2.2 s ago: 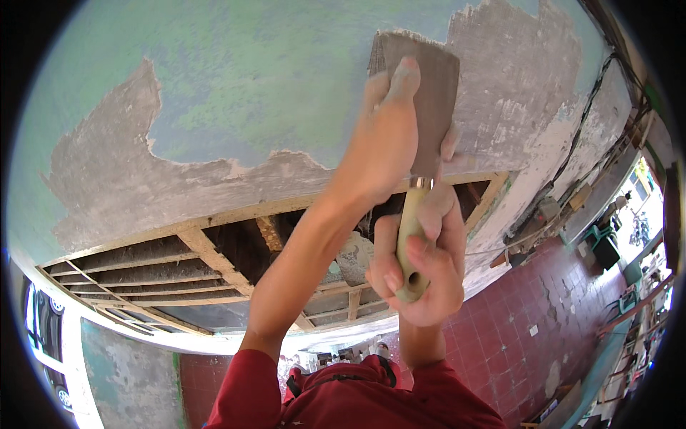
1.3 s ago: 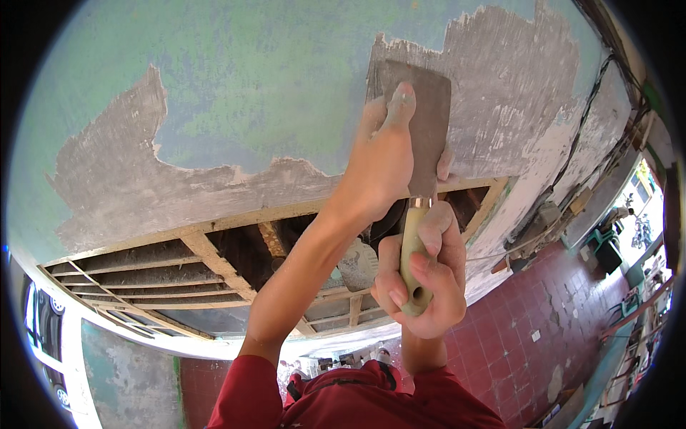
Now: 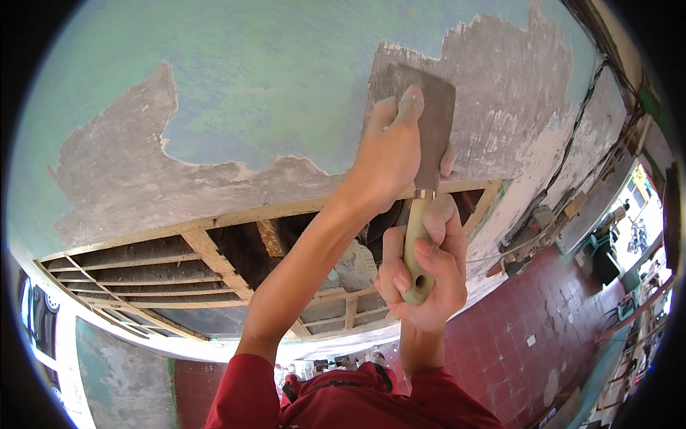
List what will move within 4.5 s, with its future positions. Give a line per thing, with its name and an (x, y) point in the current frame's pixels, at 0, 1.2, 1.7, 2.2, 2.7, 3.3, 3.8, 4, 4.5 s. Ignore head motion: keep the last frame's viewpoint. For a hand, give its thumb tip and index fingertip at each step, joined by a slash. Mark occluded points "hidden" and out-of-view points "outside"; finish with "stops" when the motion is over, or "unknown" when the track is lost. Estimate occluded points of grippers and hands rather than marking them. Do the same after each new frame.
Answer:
metal paint scraper with pale handle: (428, 177) (417, 168) (461, 237) (472, 271) (387, 249) (376, 271) (367, 269) stops
left hand: (419, 87)/(440, 118) (407, 78)/(435, 107) (370, 222)/(400, 220) (264, 380)/(254, 366) (336, 298)/(334, 284) (436, 257)/(424, 240) (443, 246)/(441, 228) (443, 249)/(438, 224) (449, 246)/(442, 223)
right hand: (424, 239)/(434, 238) (410, 231)/(424, 225) (440, 286)/(448, 284) (460, 298)/(456, 302) (387, 285)/(404, 237) (382, 290)/(365, 261) (362, 293)/(369, 257) (363, 292)/(376, 254) (360, 295)/(355, 300)

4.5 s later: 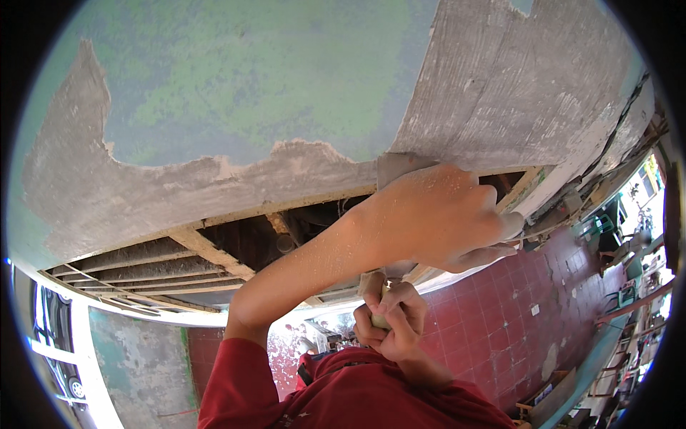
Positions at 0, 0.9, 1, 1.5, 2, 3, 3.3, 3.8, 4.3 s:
left hand: (497, 256)/(490, 224) (471, 251)/(461, 231) (477, 254)/(456, 234) (484, 263)/(458, 232) (481, 268)/(453, 244) (458, 248)/(450, 243) (462, 248)/(450, 245) (446, 242)/(449, 231) (446, 242)/(461, 227)
right hand: (387, 304)/(381, 312) (380, 304)/(383, 304) (383, 302)/(383, 305) (399, 299)/(385, 296) (399, 343)/(392, 321) (371, 330)/(383, 331) (373, 329)/(383, 327) stops

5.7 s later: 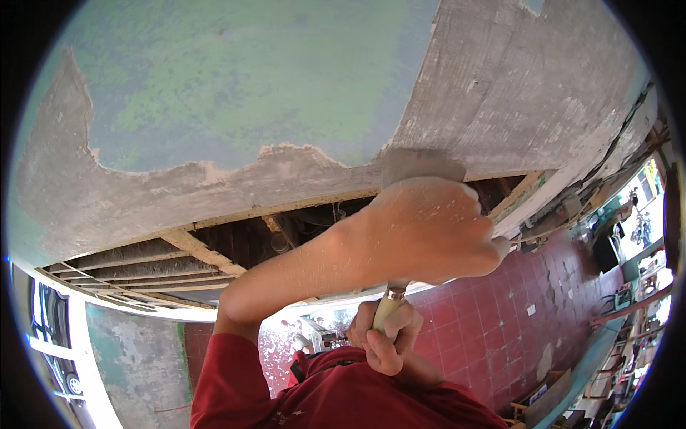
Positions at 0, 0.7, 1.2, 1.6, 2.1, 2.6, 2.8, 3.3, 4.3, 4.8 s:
metal paint scraper with pale handle: (398, 285) (401, 275) (399, 271) (395, 276) (397, 277) (401, 270) (403, 271) (407, 264) stops
left hand: (446, 249)/(469, 237) (450, 241)/(475, 224) (448, 234)/(479, 218) (452, 236)/(471, 226) (452, 238)/(476, 226) (458, 237)/(478, 221) (467, 235)/(486, 219) (472, 226)/(493, 213) (463, 230)/(482, 214) (462, 226)/(477, 212)
right hand: (365, 336)/(377, 332) (372, 325)/(384, 322) (365, 325)/(376, 323) (364, 325)/(376, 324) (371, 327)/(380, 326) (371, 326)/(381, 323) (373, 328)/(382, 322) stops

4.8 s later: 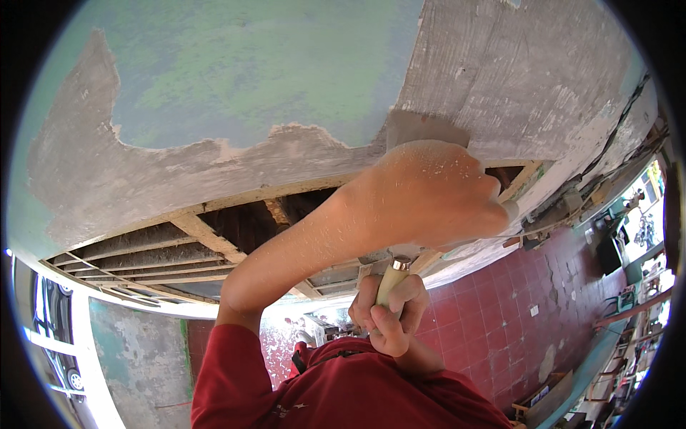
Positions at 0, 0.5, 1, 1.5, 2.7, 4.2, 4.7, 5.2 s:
metal paint scraper with pale handle: (404, 252) (405, 256) (411, 242) (404, 248) (402, 254) (412, 233) (411, 242) (414, 248)
left hand: (460, 215)/(473, 201) (461, 221)/(469, 204) (477, 214)/(488, 195) (469, 217)/(477, 200) (463, 219)/(474, 203) (484, 199)/(494, 188) (471, 207)/(485, 195) (470, 212)/(483, 198)
right hand: (371, 311)/(387, 307) (376, 312)/(391, 310) (376, 306)/(391, 302) (372, 309)/(387, 305) (372, 310)/(387, 307) (379, 299)/(395, 297) (378, 304)/(394, 300) (383, 307)/(401, 304)

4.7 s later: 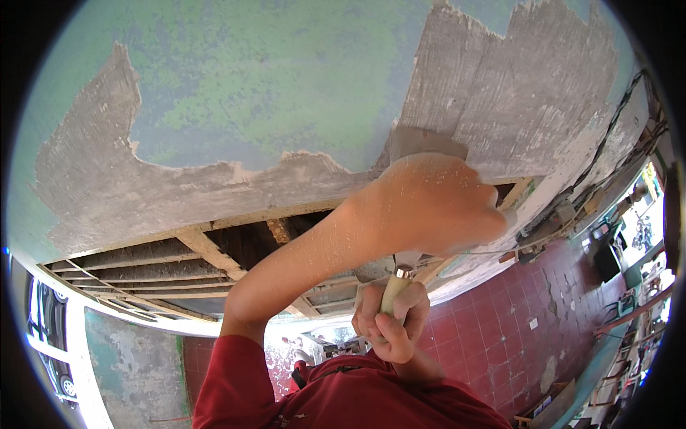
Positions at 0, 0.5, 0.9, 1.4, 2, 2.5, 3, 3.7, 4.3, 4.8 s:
left hand: (463, 225)/(476, 212) (462, 228)/(474, 215) (463, 226)/(477, 214) (458, 223)/(473, 213) (471, 224)/(486, 211) (465, 219)/(477, 209) (472, 218)/(482, 203) (483, 233)/(478, 207) (478, 226)/(479, 208) (488, 227)/(484, 208)

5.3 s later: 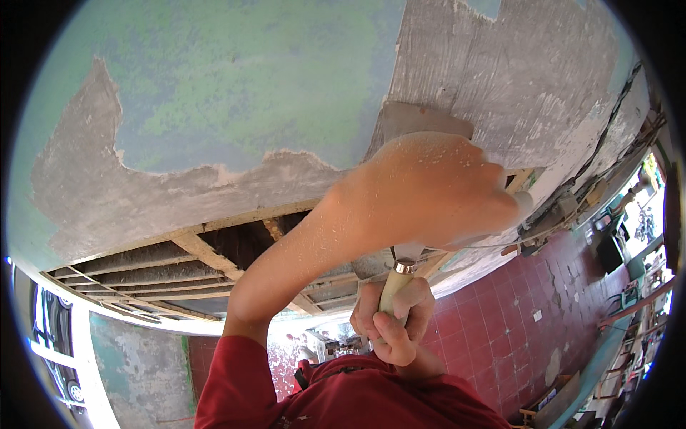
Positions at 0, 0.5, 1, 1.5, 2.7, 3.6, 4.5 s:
metal paint scraper with pale handle: (408, 252) (408, 255) (411, 245) (410, 245) (413, 243) (415, 231) (415, 230)
left hand: (490, 220)/(487, 197) (478, 218)/(477, 196) (489, 215)/(482, 189) (489, 217)/(487, 190) (496, 214)/(495, 184) (496, 205)/(496, 179) (495, 203)/(490, 170)
right hand: (378, 314)/(393, 311) (378, 315)/(394, 313) (377, 313)/(394, 310) (375, 311)/(394, 311) (379, 303)/(400, 299) stops

